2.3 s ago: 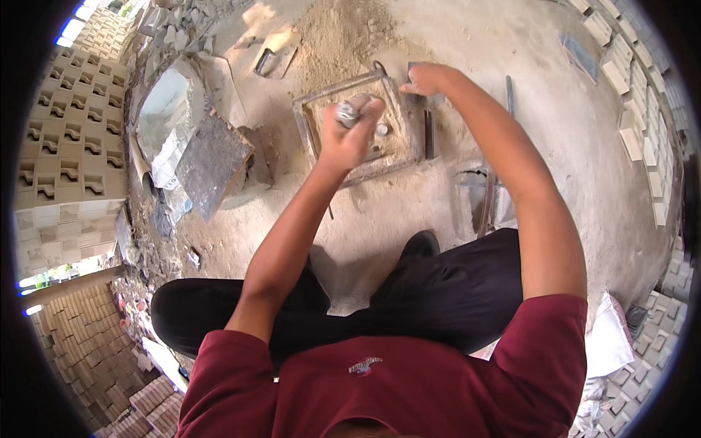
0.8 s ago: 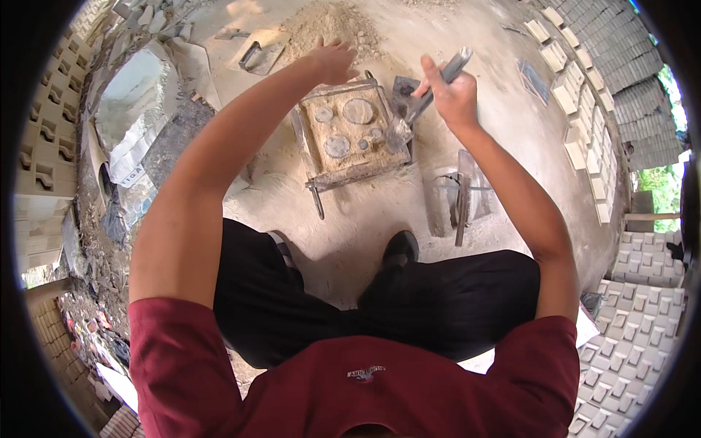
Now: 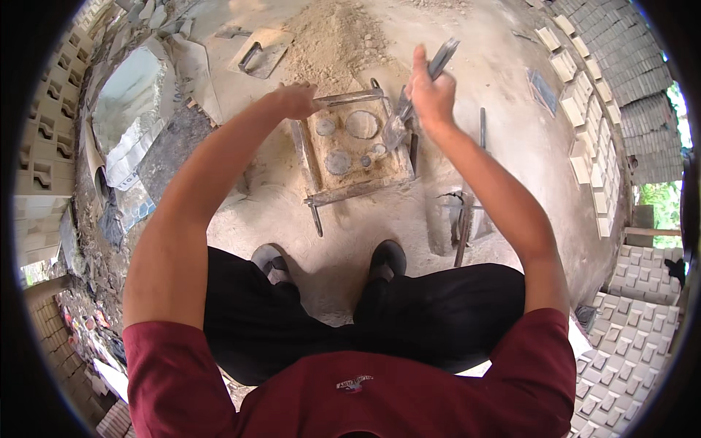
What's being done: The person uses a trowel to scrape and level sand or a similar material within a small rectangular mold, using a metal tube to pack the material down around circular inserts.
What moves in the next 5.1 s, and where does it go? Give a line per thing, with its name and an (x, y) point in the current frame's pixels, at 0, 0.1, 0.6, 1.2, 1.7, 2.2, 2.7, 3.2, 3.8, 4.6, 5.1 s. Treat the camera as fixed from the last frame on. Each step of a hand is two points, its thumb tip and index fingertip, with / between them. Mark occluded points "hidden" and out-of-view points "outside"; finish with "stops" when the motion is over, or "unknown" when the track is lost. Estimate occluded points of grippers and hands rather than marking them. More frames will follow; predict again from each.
metal tube tamper with flat head: (421, 90) (428, 63) (408, 57) (405, 84) (427, 104) (430, 136) (444, 128) (420, 148) (381, 157) (405, 108) (377, 90)
left hand: (326, 107)/(314, 87) (323, 113)/(309, 95) (329, 121)/(313, 93) (331, 122)/(314, 93) (331, 131)/(318, 98) (327, 128)/(314, 97) (326, 130)/(324, 110) (325, 130)/(310, 108) (321, 135)/(316, 118) (320, 150)/(320, 137) (327, 164)/(334, 139)
right hand: (419, 48)/(420, 82) (408, 39)/(413, 74) (392, 30)/(396, 64) (382, 62)/(397, 96) (409, 77)/(419, 113) (415, 111)/(422, 145) (461, 77)/(468, 118) (397, 131)/(418, 156) (364, 133)/(375, 160) (417, 35)/(417, 81) (367, 46)/(377, 87)

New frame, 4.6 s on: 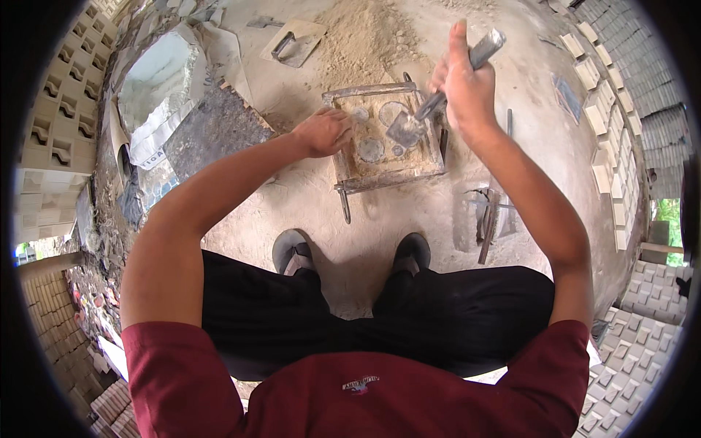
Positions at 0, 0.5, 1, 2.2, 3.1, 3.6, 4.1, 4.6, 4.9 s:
metal tube tamper with flat head: (445, 92) (416, 76) (425, 106) (469, 94) (444, 127) (469, 127) (456, 135) (427, 129) (433, 118)
left hand: (355, 134)/(355, 122) (360, 150)/(367, 126) (361, 148)/(371, 125) unknown
right hand: (457, 25)/(455, 68) (408, 34)/(416, 74) (407, 73)/(424, 103) (484, 49)/(476, 82) (444, 87)/(443, 122) (470, 88)/(478, 126) (456, 106)/(471, 131) (421, 100)/(432, 129) (431, 78)/(449, 110)

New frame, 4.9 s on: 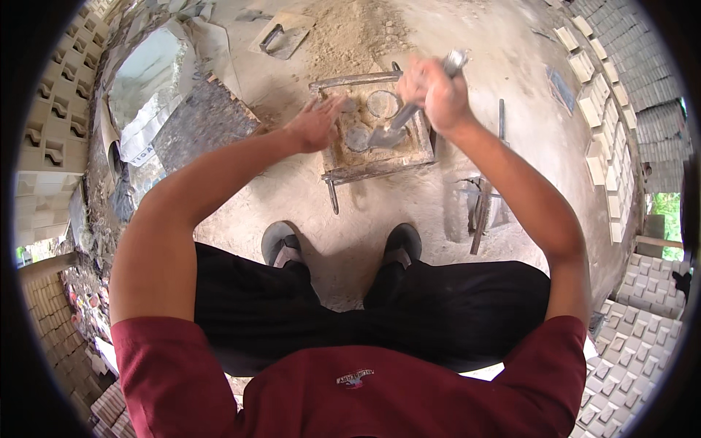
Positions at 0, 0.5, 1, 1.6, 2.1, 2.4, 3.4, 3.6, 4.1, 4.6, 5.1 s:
metal tube tamper with flat head: (414, 104) (360, 89) (383, 88) (383, 62) (389, 73) (400, 88) (406, 80) (403, 72) (389, 48) (412, 38) (438, 37)
left hand: (332, 127)/(342, 96) (317, 96)/(323, 63) (324, 99)/(331, 69) (326, 99)/(328, 72) (321, 89)/(322, 63) (330, 90)/(332, 65) (334, 123)/(333, 99) (334, 121)/(329, 95) (339, 105)/(332, 94) (310, 84)/(303, 95) (301, 110)/(312, 128)
right hand: (412, 64)/(431, 95) (346, 65)/(368, 88) (360, 60)/(379, 88) (383, 10)/(386, 48) (382, 23)/(390, 59) (392, 48)/(409, 85) (394, 48)/(411, 74) (402, 21)/(427, 47) (383, 9)/(401, 29) (413, 8)/(430, 29) (456, 4)/(445, 34)

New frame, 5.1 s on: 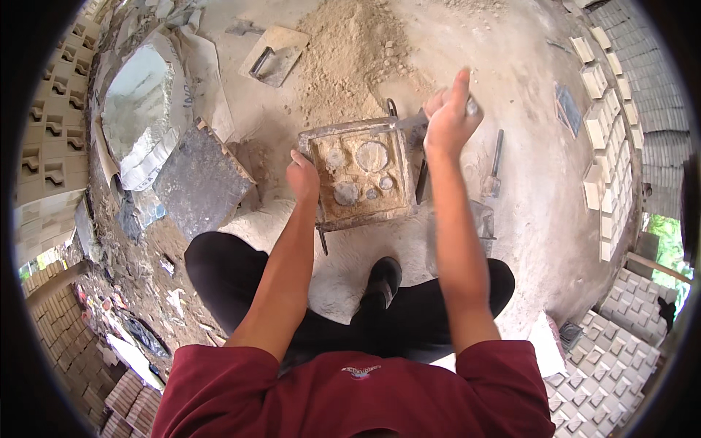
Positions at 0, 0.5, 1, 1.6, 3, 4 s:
metal tube tamper with flat head: (436, 116) (405, 126) (360, 138) (353, 136) (370, 130) (375, 123)
left hand: (296, 149)/(307, 162) (299, 152)/(313, 168) (292, 156)/(306, 163) (313, 164)/(324, 173) (326, 123)/(322, 141) (293, 126)/(318, 131)
right hand: (466, 73)/(444, 111) (429, 95)/(407, 126) (357, 86)/(346, 122) (342, 80)/(340, 121) (382, 78)/(377, 120) (386, 83)/(381, 122)

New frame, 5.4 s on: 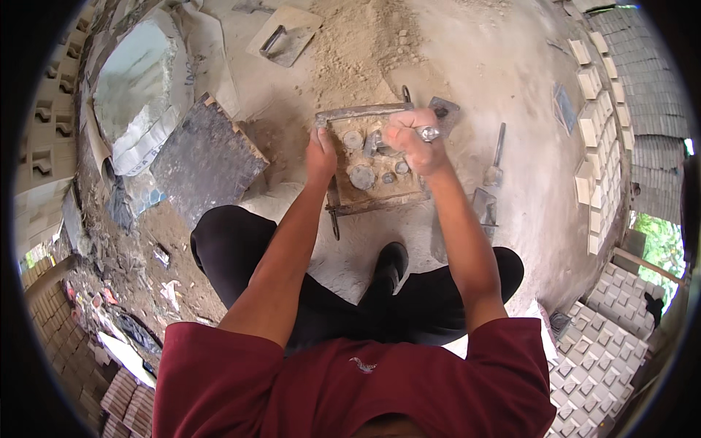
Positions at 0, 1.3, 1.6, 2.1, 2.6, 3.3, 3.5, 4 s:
metal tube tamper with flat head: (399, 139) (409, 174) (458, 177) (441, 190) (425, 180) (419, 167) (420, 147) (465, 124)
left hand: (320, 130)/(321, 125) (311, 124)/(303, 122) (375, 127)/(358, 120) (395, 102)/(371, 86) (364, 120)/(343, 104) (365, 132)/(350, 118) (351, 131)/(339, 118) (361, 134)/(346, 117)
right hand: (392, 130)/(411, 144) (410, 179)/(429, 180) (493, 137)/(475, 175) (460, 170)/(449, 195) (421, 155)/(426, 184) (418, 135)/(412, 167) (435, 110)/(421, 146) (498, 84)/(476, 122)

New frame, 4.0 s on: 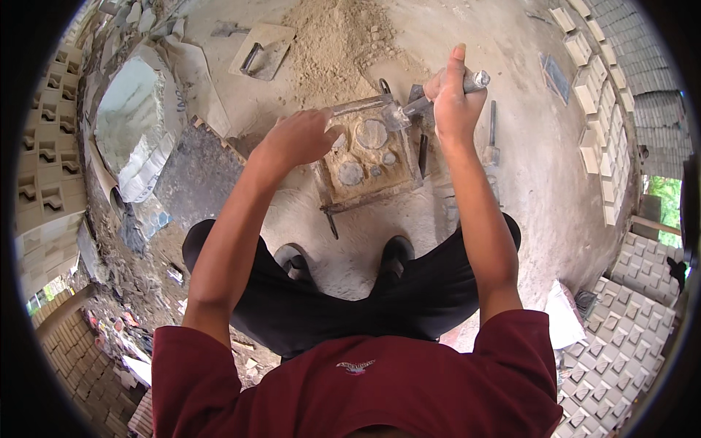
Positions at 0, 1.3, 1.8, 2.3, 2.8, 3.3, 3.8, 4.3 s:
metal tube tamper with flat head: (435, 99) (408, 95) (423, 98) (431, 114) (438, 136) (442, 156) (448, 171) (451, 176)
left hand: (339, 128)/(325, 115) (339, 133)/(326, 118) (345, 133)/(332, 117) (353, 134)/(342, 121) (360, 142)/(350, 133) (368, 134)/(357, 122) (373, 141)/(364, 128) (368, 139)/(360, 126)
right hand: (460, 51)/(447, 95) (401, 67)/(405, 95) (426, 59)/(419, 92) (432, 73)/(426, 110) (442, 96)/(431, 129) (443, 122)/(435, 156) (448, 140)/(443, 172) (455, 137)/(445, 169)

